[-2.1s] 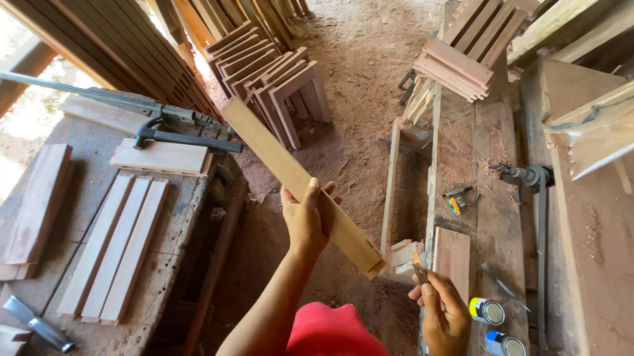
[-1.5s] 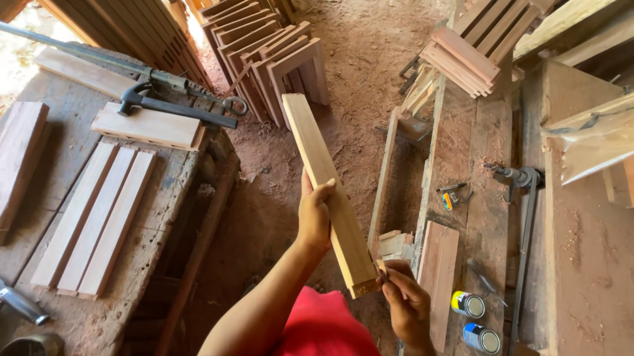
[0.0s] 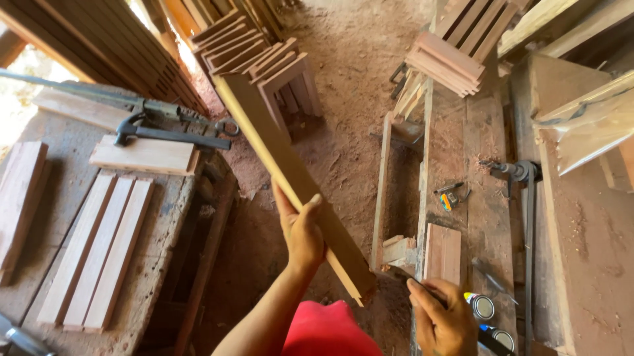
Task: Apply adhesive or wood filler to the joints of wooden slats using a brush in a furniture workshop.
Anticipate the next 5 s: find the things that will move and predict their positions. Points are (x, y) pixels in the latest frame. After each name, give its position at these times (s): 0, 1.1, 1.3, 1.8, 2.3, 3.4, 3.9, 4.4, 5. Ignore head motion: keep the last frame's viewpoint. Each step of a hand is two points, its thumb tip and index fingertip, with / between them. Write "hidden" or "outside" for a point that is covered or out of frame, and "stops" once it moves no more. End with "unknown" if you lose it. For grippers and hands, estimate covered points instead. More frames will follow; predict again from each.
yellowish wooden slat with tenon: (292, 183) (205, 240) (224, 271) (315, 313) (245, 265) (212, 249) (228, 243) (248, 236) (256, 205)
long flat metal applicator blade: (441, 305) (416, 305) (413, 300) (425, 307) (422, 301) outside outside outside (445, 313)
left hand: (317, 205)/(279, 169) (300, 261)/(272, 219) (301, 271)/(265, 238) (340, 329)/(338, 277) (319, 272)/(291, 228) (205, 218)/(221, 217) unknown
right hand: (415, 301)/(411, 285) (400, 309)/(399, 288) (397, 300)/(397, 275) (410, 304)/(401, 275) (399, 294)/(401, 274) (470, 355)/(473, 338) (420, 355)/(422, 342) outside/(421, 342) (429, 310)/(428, 289)

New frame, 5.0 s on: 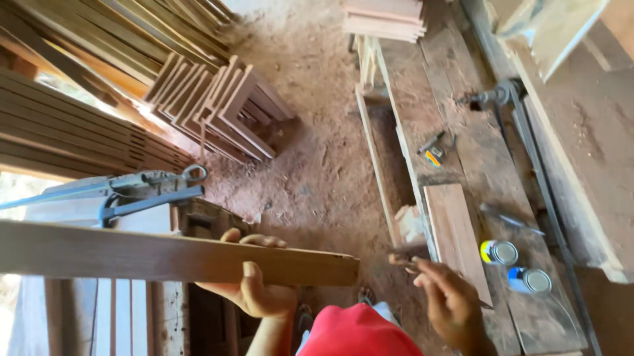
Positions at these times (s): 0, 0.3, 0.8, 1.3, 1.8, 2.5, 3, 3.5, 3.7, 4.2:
yellowish wooden slat with tenon: (188, 259) (167, 317) (150, 343) (185, 349) (181, 354) outside (150, 333) (147, 303) (163, 291) (185, 291)
long flat metal applicator blade: (441, 280) (405, 275) (393, 283) (411, 289) (399, 284) (420, 304) (415, 299) (427, 292) (424, 293) (412, 299)
left hand: (252, 267)/(198, 254) (244, 302)/(201, 273) (235, 317)/(194, 285) (244, 326)/(208, 299) (243, 334)/(197, 306) (208, 351)/(179, 307) (219, 328)/(194, 283) (210, 310)/(194, 266) (209, 302)/(194, 263) (209, 302)/(207, 257)
right hand: (426, 282)/(416, 262) (375, 278)/(364, 264) (358, 282)/(348, 270) (377, 285)/(367, 272) (365, 284)/(358, 273) (380, 301)/(368, 289) (375, 301)/(369, 290) (382, 297)/(370, 287) (386, 290)/(378, 290) (384, 293)/(387, 306)

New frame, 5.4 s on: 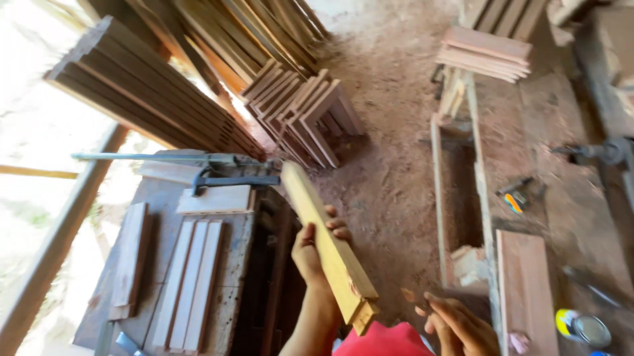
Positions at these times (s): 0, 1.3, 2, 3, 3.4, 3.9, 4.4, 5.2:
yellowish wooden slat with tenon: (325, 242) (347, 249) (348, 251) (222, 265) (226, 278) (242, 296) (309, 320) (290, 305)
long flat metal applicator blade: (436, 314) (440, 291) (438, 298) (450, 289) (447, 298) (433, 282) (415, 289) (447, 280)
left hand: (312, 229)/(325, 210) (337, 233)/(349, 223) (336, 236)/(351, 228) (272, 275)/(269, 237) (281, 287)/(274, 247) (296, 290)/(272, 256) (329, 331)/(300, 297) (322, 300)/(290, 270)
right hand: (433, 321)/(431, 301) (424, 292)/(430, 276) (413, 302)/(405, 301) (448, 296)/(434, 273) (442, 298)/(429, 276) (430, 293)/(428, 266) (411, 299)/(408, 270) (444, 292)/(442, 265)

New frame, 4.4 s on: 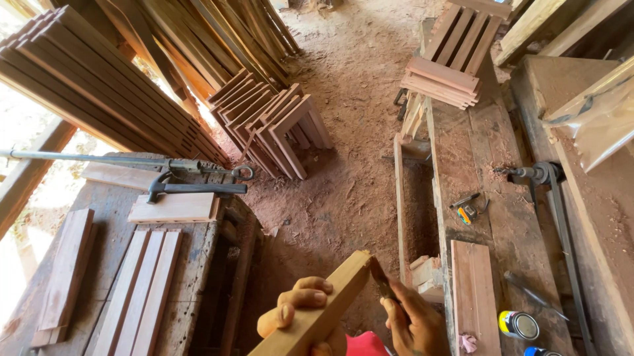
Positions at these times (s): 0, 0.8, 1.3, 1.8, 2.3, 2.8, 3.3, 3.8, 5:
yellowish wooden slat with tenon: (297, 331) (277, 315) (270, 218) (312, 219) (309, 219) (320, 233) (330, 238) (330, 240) (316, 229)
long flat metal applicator blade: (391, 297) (423, 288) (447, 283) (446, 294) (453, 293) (424, 299) (423, 299) (431, 277) (445, 292)
left hand: (319, 343)/(289, 307) (309, 309)/(278, 278) (284, 233)/(265, 200) (314, 221)/(307, 190) (310, 216)/(302, 190) (310, 221)/(314, 211) (319, 224)/(324, 225) (322, 226)/(324, 223) (310, 220)/(303, 208)
right hand: (386, 307)/(386, 278) (419, 300)/(419, 273) (415, 289)/(397, 273) (400, 294)/(380, 291) (410, 313)/(383, 303) (423, 305)/(416, 286) (394, 307)/(381, 292) (405, 287)/(398, 277) (410, 299)/(399, 285)

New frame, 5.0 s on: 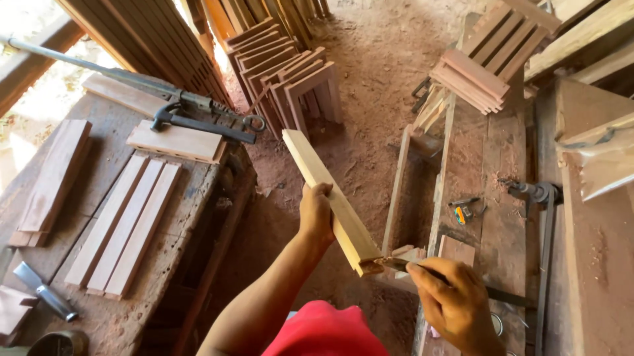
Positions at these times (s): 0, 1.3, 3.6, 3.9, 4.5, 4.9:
yellowish wooden slat with tenon: (330, 200) (278, 179) hidden (327, 201) (255, 190) (249, 217)
long flat metal applicator blade: (456, 283) (438, 300) outside outside (460, 300) (456, 310)
left hand: (327, 189)/(320, 177) (289, 184)/(269, 163) unknown
right hand: (417, 283)/(411, 268) (419, 298)/(407, 276) outside/(427, 353) (441, 355)/(434, 343) (421, 292)/(417, 268) (409, 287)/(407, 261)

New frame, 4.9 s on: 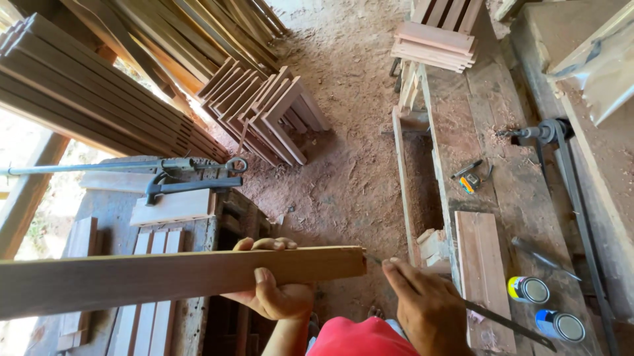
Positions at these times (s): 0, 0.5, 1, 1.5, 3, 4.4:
yellowish wooden slat with tenon: (208, 274) (205, 256) (233, 237) (261, 235) (333, 234) (241, 222)
long flat metal applicator blade: (451, 299) (451, 301) (455, 284) (418, 304) (424, 266) (448, 266)
left hand: (264, 273)/(229, 250) (263, 255)/(226, 248) (268, 245)/(234, 233) (276, 240)/(255, 227) (318, 220)/(326, 222) (255, 226)/(229, 219)
right hand: (401, 286)/(389, 262) (398, 295)/(385, 268) (416, 275)/(402, 256) (403, 299)/(401, 278) (393, 284)/(375, 269) (413, 266)/(398, 248)

